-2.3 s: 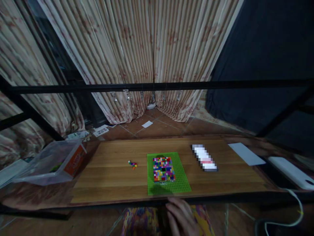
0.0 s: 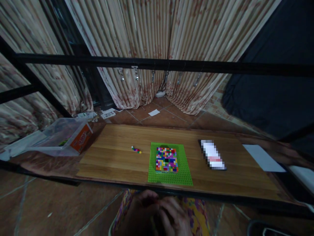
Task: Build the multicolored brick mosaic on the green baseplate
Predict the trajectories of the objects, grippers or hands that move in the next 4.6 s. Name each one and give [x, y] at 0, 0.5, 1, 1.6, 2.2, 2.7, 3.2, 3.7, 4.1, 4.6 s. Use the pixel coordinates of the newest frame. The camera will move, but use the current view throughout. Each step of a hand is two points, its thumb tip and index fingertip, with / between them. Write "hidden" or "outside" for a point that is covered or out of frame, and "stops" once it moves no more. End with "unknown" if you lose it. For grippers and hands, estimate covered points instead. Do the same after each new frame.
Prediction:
small orange brick: [153, 190] [159, 198] [155, 163] [156, 155] hidden hidden hidden hidden hidden hidden
left hand: [160, 208]/[158, 201] [161, 201]/[159, 199] [156, 165]/[156, 164] [155, 155]/[158, 157] [156, 154]/[158, 157] [156, 155]/[158, 157] [157, 155]/[159, 156] [157, 155]/[159, 157] [153, 156]/[155, 155] [139, 152]/[142, 151]
right hand: [161, 211]/[156, 207] [162, 204]/[157, 202] [164, 165]/[160, 162] [159, 155]/[157, 153] [161, 153]/[160, 150] [161, 152]/[160, 149] [160, 152]/[160, 149] [160, 153]/[160, 149] [161, 152]/[161, 148] [171, 165]/[168, 162]

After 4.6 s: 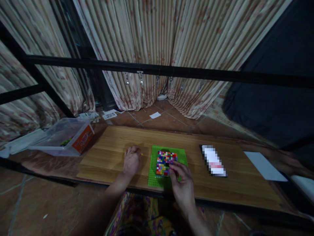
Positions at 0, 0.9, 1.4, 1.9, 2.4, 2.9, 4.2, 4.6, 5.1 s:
small yellow brick: [141, 155] [161, 175] [163, 172] [161, 159] hidden hidden hidden hidden hidden
left hand: [140, 155]/[143, 154] [160, 178]/[161, 169] [159, 175]/[160, 167] [155, 159]/[157, 156] [157, 159]/[158, 155] [159, 158]/[158, 154] [158, 157]/[159, 154] [156, 154]/[157, 149] [160, 156]/[162, 150]
right hand: [172, 170]/[169, 167] [163, 179]/[159, 174] [166, 175]/[163, 172] [163, 158]/[162, 158] [161, 159]/[161, 157] [161, 159]/[162, 157] [163, 156]/[162, 154] [178, 160]/[179, 157] [174, 161]/[176, 154]

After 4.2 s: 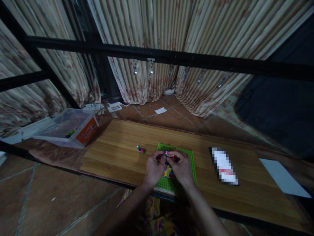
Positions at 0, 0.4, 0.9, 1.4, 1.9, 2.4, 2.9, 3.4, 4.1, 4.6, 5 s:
small white brick: [138, 147] [138, 147] [138, 147] [138, 147] [138, 147] [138, 147] [138, 147] [138, 147] [138, 147] [143, 159] [149, 171]
small green brick: [138, 149] [138, 149] [138, 149] [138, 149] [138, 149] [138, 149] [138, 149] [138, 149] [138, 149] [144, 161] [150, 173]
left hand: [164, 157]/[165, 154] [162, 153]/[163, 147] [166, 156]/[168, 150] [166, 148]/[170, 146] [168, 150]/[172, 148] [168, 149]/[172, 148] [169, 150]/[172, 149] [168, 149]/[172, 148] [167, 151]/[168, 147] [137, 149]/[142, 145] [139, 151]/[141, 150]
right hand: [169, 157]/[169, 154] [186, 162]/[186, 158] [182, 163]/[184, 155] [183, 150]/[178, 148] [180, 152]/[175, 150] [173, 149]/[170, 149] [173, 150]/[169, 150] [177, 149]/[171, 149] [177, 151]/[173, 148] [198, 159]/[194, 157] [198, 160]/[194, 158]

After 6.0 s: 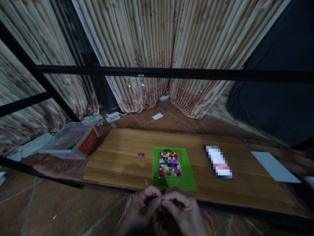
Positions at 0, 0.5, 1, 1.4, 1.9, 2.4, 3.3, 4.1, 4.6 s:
small green brick: [162, 200] [171, 185] [167, 162] [164, 160] hidden hidden hidden hidden hidden
left hand: [162, 199]/[161, 204] [150, 181]/[150, 184] [142, 172]/[143, 173] stops
right hand: [162, 203]/[161, 207] [173, 186]/[169, 182] [169, 163]/[167, 163] [165, 160]/[164, 160] [164, 159]/[165, 158] [164, 158]/[167, 155] [166, 155]/[165, 152] [166, 158]/[165, 153] [166, 158]/[164, 153]

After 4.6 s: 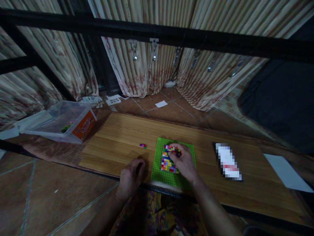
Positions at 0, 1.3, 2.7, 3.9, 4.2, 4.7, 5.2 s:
small white brick: hidden hidden hidden [169, 171] [170, 167] [172, 153] hidden
left hand: [143, 166]/[145, 164] [143, 165]/[145, 164] [144, 167]/[145, 165] [168, 170]/[167, 161] [169, 169]/[168, 162] [163, 157]/[164, 150] [165, 155]/[165, 148]
right hand: [171, 152]/[169, 147] [153, 159]/[164, 141] [151, 164]/[162, 145] [170, 174]/[166, 170] [171, 170]/[168, 167] [174, 156]/[170, 156] [172, 156]/[168, 155]

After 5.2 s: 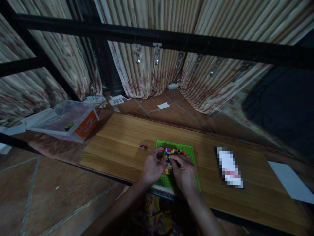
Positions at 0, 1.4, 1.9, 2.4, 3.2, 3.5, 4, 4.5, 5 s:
left hand: [165, 158]/[165, 151] [167, 157]/[164, 147] [167, 157]/[164, 147] [168, 155]/[165, 147] [169, 154]/[165, 147] [166, 152]/[166, 147] [167, 153]/[166, 148] [166, 150]/[167, 148] [157, 150]/[159, 148]
right hand: [171, 159]/[168, 158] [173, 157]/[178, 147] [173, 157]/[177, 147] [174, 157]/[178, 146] [174, 155]/[179, 146] [171, 153]/[179, 146] [171, 153]/[179, 147] [176, 151]/[176, 148] [176, 151]/[177, 147]

